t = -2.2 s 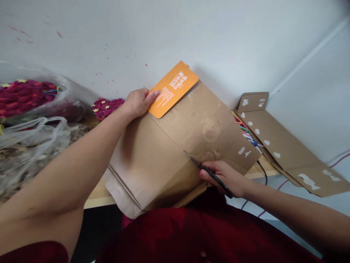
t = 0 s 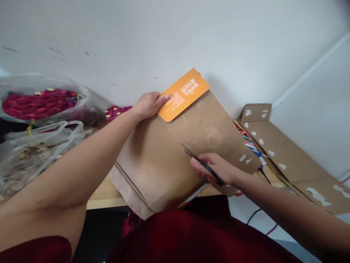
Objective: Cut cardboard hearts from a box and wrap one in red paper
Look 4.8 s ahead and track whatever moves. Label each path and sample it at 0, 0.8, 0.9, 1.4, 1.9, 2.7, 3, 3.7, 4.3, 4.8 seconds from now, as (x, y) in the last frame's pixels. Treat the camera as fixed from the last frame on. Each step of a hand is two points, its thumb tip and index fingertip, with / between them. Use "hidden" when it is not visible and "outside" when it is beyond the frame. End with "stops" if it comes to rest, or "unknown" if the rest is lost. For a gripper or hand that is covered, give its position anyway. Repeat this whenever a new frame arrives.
black-handled scissors: (201, 163) (204, 162) (201, 158) (198, 162) (199, 154) (202, 157) (196, 145) (199, 147) (200, 140) (196, 146)
left hand: (169, 96)/(159, 106) (175, 92)/(166, 103) (175, 92)/(166, 103) (175, 96)/(166, 106) (177, 92)/(169, 105) (178, 90)/(172, 104) (179, 90)/(173, 105) (183, 109)/(179, 98) (185, 95)/(181, 105) (182, 98)/(178, 107)
right hand: (188, 160)/(203, 172) (191, 160)/(205, 171) (190, 156)/(201, 168) (188, 162)/(203, 170) (187, 151)/(197, 164) (191, 154)/(201, 166) (181, 140)/(196, 157) (186, 144)/(200, 157) (185, 134)/(197, 153) (182, 145)/(197, 154)

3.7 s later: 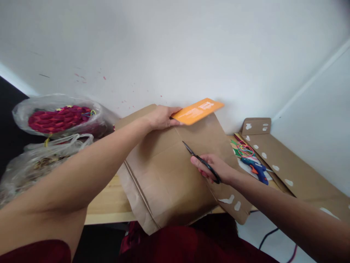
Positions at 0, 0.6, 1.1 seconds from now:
black-handled scissors: (201, 161) (201, 154) (198, 159)
left hand: (185, 124)/(181, 113) (186, 112)/(183, 119) (184, 114)/(180, 122)
right hand: (188, 158)/(202, 171) (187, 147)/(199, 167) (184, 158)/(199, 168)

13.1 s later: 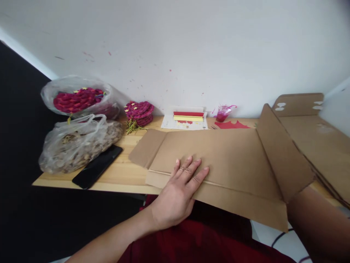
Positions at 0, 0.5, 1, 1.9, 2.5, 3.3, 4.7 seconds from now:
flattened brown cardboard box: (219, 162) (218, 166) (207, 164) (210, 161) stops
black-handled scissors: hidden hidden hidden (171, 139) (176, 136) (176, 136) (164, 147)
left hand: (185, 192)/(207, 169) (188, 196)/(210, 172) (210, 194)/(207, 168) (150, 133)/(151, 126) (146, 147)/(148, 137) (147, 148)/(147, 136) (139, 143)/(143, 134)

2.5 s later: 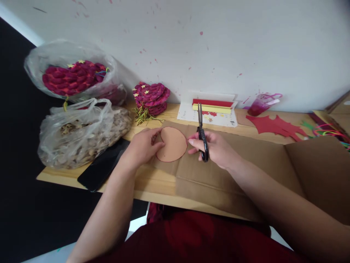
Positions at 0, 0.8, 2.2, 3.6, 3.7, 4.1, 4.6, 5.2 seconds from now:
flattened brown cardboard box: (246, 172) (246, 172) (246, 172) (240, 177) (240, 176) (236, 169) (238, 167) (238, 167)
black-handled scissors: (202, 134) (202, 135) (183, 145) (207, 133) (210, 134) (185, 163) (189, 162) (188, 157)
tan heart-shaped cutout: (171, 144) (169, 145) (168, 145) (163, 151) (160, 156) (156, 165) stops
left hand: (161, 143)/(162, 130) (162, 145)/(162, 129) (153, 139)/(158, 127) (161, 144)/(153, 139) (157, 149)/(149, 144) (147, 160)/(142, 155) (180, 203)/(172, 174) (173, 198)/(169, 176)
right hand: (187, 140)/(189, 140) (188, 140)/(187, 141) (181, 154)/(186, 149) (192, 142)/(198, 138) (194, 144)/(200, 138) (182, 171)/(187, 167) (182, 171)/(186, 165) (181, 166)/(183, 160)

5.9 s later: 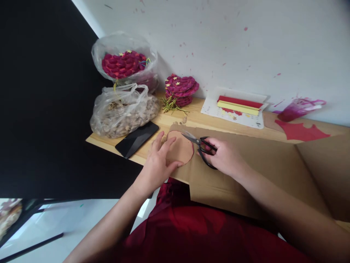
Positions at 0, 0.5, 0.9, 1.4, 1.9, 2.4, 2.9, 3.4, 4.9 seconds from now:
black-handled scissors: (200, 145) (196, 146) (192, 138) (185, 145) (184, 145) (182, 146) (218, 144) (250, 151) (251, 152)
left hand: (179, 161)/(176, 139) (179, 161)/(174, 141) (179, 161)/(174, 141) (168, 164)/(160, 147) (169, 165)/(162, 151) (174, 166)/(169, 150) (181, 167)/(180, 158) (178, 166)/(179, 153) (163, 144)/(167, 136)
right hand: (199, 152)/(199, 145) (197, 153)/(194, 145) (189, 148)/(189, 142) (186, 153)/(185, 144) (185, 153)/(185, 145) (185, 152)/(183, 144) (214, 152)/(223, 148) (246, 154)/(247, 150) (182, 160)/(177, 146)

